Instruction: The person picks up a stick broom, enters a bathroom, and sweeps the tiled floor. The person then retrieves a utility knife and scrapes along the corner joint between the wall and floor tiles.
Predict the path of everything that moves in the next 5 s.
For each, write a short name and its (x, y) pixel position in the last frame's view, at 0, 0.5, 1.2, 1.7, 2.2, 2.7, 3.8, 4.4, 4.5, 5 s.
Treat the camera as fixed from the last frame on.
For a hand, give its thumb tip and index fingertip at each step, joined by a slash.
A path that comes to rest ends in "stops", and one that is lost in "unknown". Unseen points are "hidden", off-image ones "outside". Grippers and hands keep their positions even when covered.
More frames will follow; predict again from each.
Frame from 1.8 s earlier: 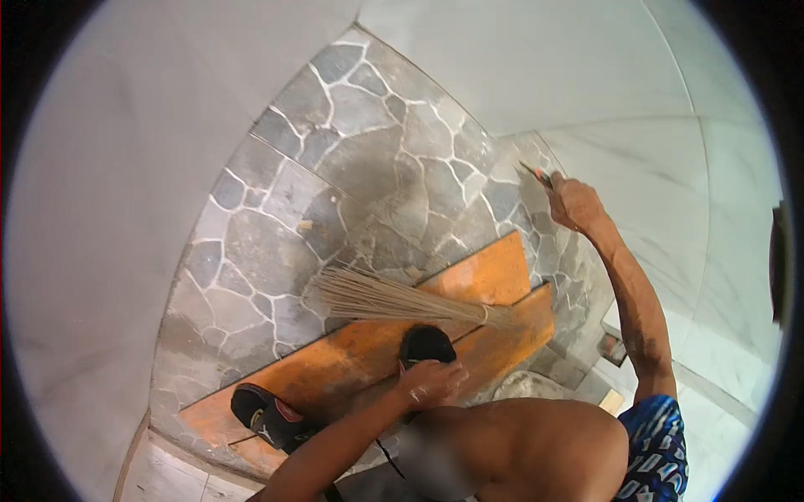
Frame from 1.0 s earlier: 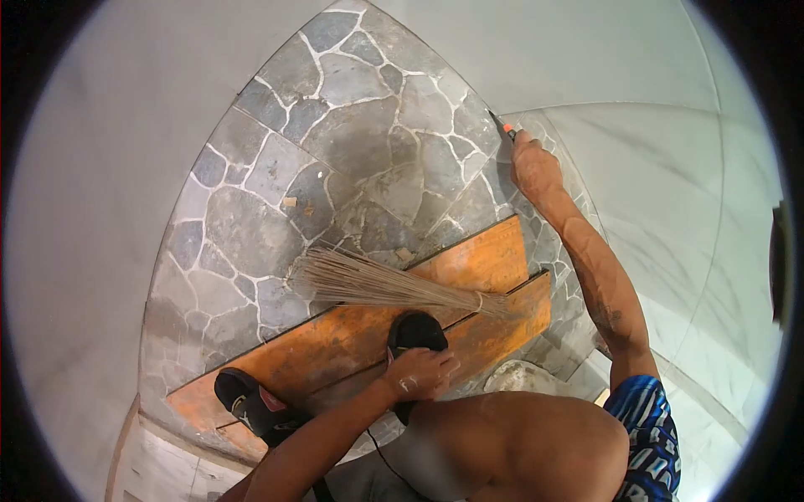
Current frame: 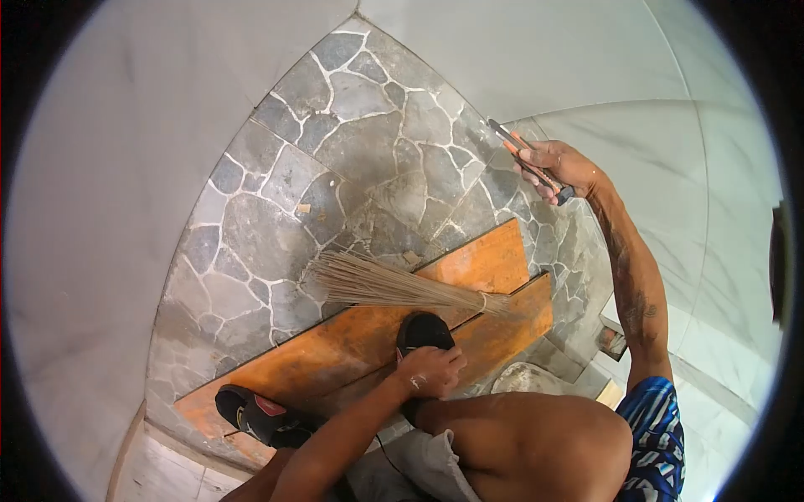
black and orange utility knife: (530, 162) (519, 170) (514, 148) (519, 138) (528, 167) (509, 149) (513, 152) (514, 148) (528, 161) (485, 158)
right hand: (522, 150)/(521, 169) (520, 172)/(521, 187) (525, 164)/(526, 157) (527, 151)/(535, 146) (530, 182)/(535, 172) (512, 156)/(518, 152) (517, 161)/(524, 156) (511, 148)/(519, 148) (521, 156)/(529, 157) (482, 145)/(472, 151)

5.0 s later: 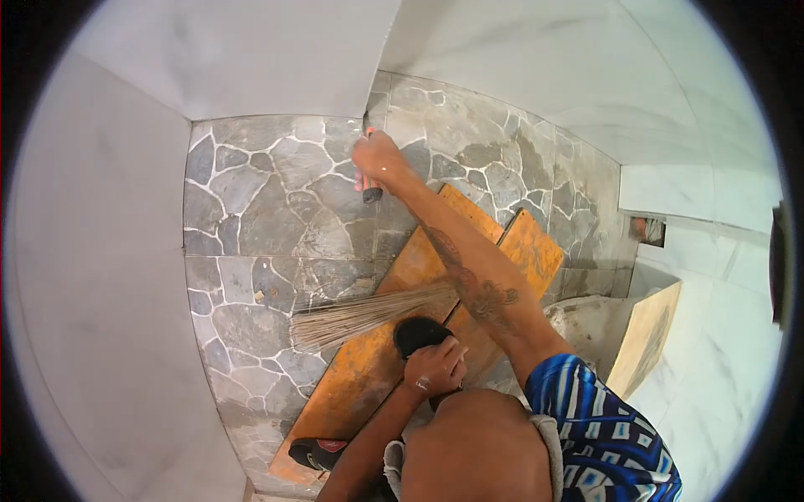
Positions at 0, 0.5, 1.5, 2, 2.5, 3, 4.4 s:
black and orange utility knife: (369, 156) (367, 157) (374, 167) (368, 180) (392, 225) (370, 297) (207, 163)
left hand: (459, 360)/(461, 351) (459, 359)/(462, 350) (460, 358)/(463, 351) (459, 359)/(461, 351) (404, 301)/(405, 296) (314, 275)/(317, 276) (252, 331)/(227, 318)
right hand: (355, 148)/(355, 157) (359, 145)/(356, 156) (358, 149)/(358, 161) (351, 165)/(356, 187) (373, 215)/(384, 232) (355, 297)/(368, 306) (196, 152)/(197, 164)

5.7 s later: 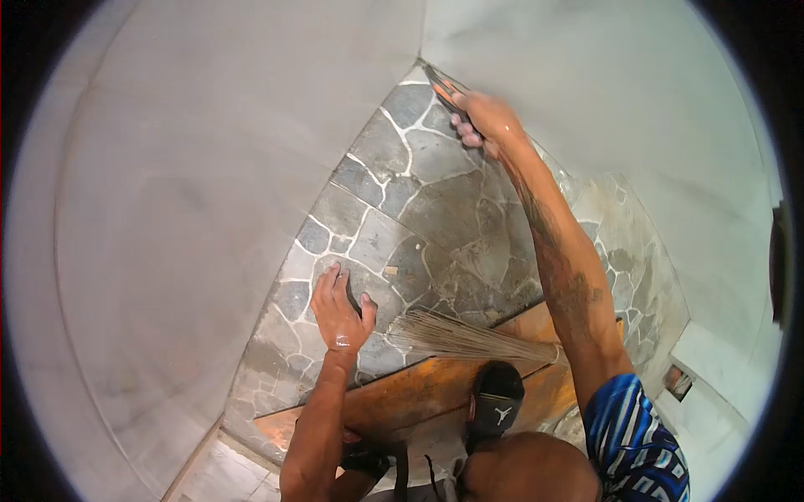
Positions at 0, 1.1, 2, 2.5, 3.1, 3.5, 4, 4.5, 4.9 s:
black and orange utility knife: (455, 105) (451, 97) (455, 91) (453, 93) (449, 95) (451, 102) (447, 96) (434, 114) (437, 118)
right hand: (459, 99)/(453, 101) (455, 97)/(450, 92) (454, 90)/(445, 86) (451, 94)/(444, 91) (445, 102)/(444, 116) (441, 97)/(447, 118) (443, 105)/(450, 85) (438, 100)/(425, 114) (431, 102)/(432, 125)

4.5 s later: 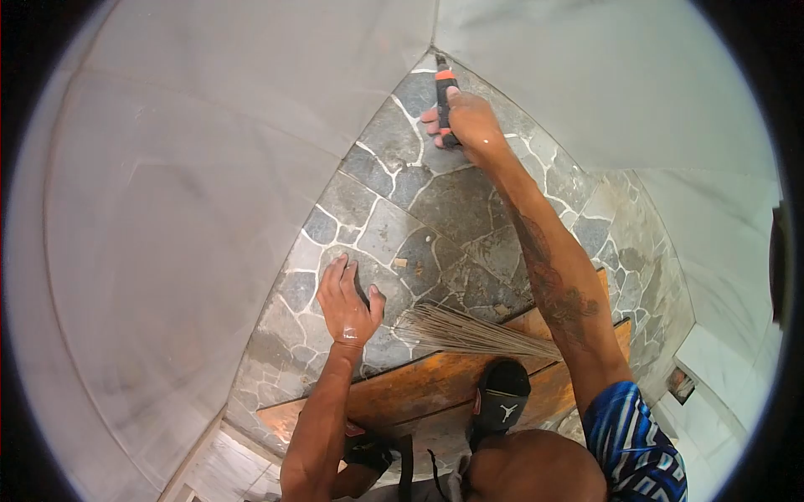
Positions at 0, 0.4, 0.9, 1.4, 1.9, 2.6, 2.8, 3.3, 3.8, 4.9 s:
black and orange utility knife: (447, 103) (450, 107) (449, 96) (459, 97) (467, 93) (455, 111) (454, 90) (425, 153) (363, 204) (333, 208)
right hand: (452, 89)/(438, 103) (445, 90)/(445, 114) (440, 87)/(438, 112) (451, 80)/(455, 113) (459, 78)/(461, 106) (450, 97)/(466, 131) (447, 85)/(465, 116) (423, 161)/(438, 161) (354, 208)/(359, 206) (310, 207)/(310, 211)

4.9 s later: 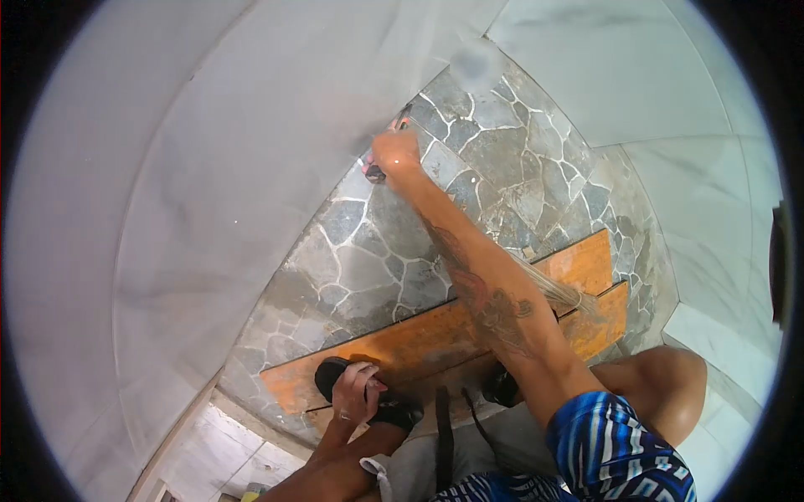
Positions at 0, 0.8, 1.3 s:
black and orange utility knife: (391, 144) (411, 159) (378, 153)
right hand: (370, 140)/(367, 145) (401, 152)/(398, 165) (367, 149)/(370, 153)

